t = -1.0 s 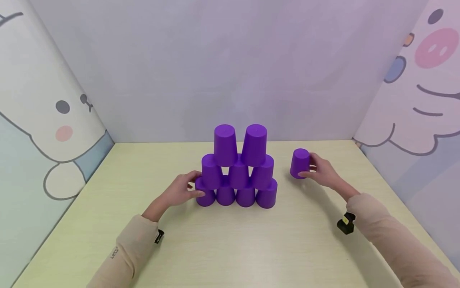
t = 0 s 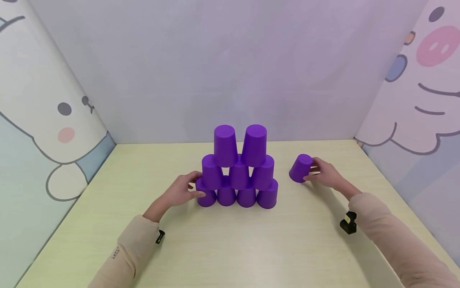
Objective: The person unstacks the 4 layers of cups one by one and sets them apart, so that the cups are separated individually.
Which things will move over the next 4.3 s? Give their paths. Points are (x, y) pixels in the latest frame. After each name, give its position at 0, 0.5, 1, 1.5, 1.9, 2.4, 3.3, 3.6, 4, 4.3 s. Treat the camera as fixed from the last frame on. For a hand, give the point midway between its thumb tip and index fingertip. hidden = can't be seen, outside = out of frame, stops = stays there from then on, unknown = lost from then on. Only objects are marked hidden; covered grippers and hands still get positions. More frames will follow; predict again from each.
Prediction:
right hand: (308, 171) (314, 166) (323, 160) (318, 156) (307, 153) (294, 146) (265, 139) (257, 141) stops

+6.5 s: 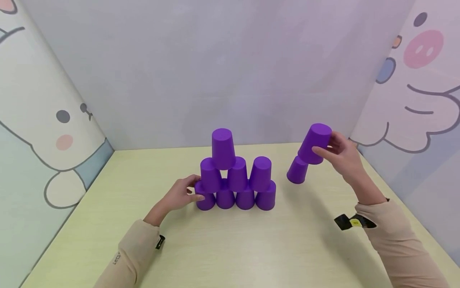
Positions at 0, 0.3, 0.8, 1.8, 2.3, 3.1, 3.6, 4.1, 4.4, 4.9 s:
purple plastic cup: (315, 144) (321, 145) (324, 152) (321, 167) (318, 171) stops
right hand: (320, 140) (327, 142) (331, 150) (327, 163) (324, 168) (334, 160) (332, 156) (322, 150) (316, 147) (298, 146)

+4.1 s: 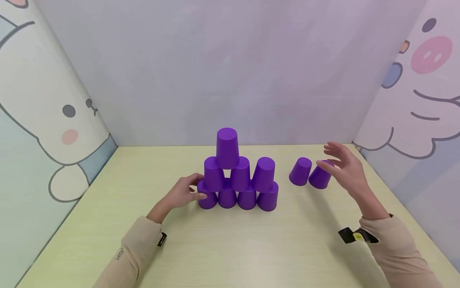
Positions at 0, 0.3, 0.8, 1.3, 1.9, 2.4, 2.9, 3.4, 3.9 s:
right hand: (326, 153) (320, 149) (302, 147) (282, 145) (257, 143) (242, 141) (232, 141) (226, 144) (229, 144)

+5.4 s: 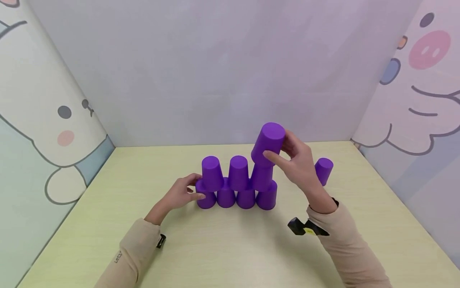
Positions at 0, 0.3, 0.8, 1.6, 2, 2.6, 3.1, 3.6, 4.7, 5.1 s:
purple plastic cup: (268, 145) (278, 146) (293, 148) (308, 156) (314, 160) (324, 165) (331, 170) (342, 174) stops
right hand: (270, 142) (280, 143) (296, 145) (312, 153) (318, 155) (329, 160) (337, 165) (348, 170) (350, 174) (351, 172)

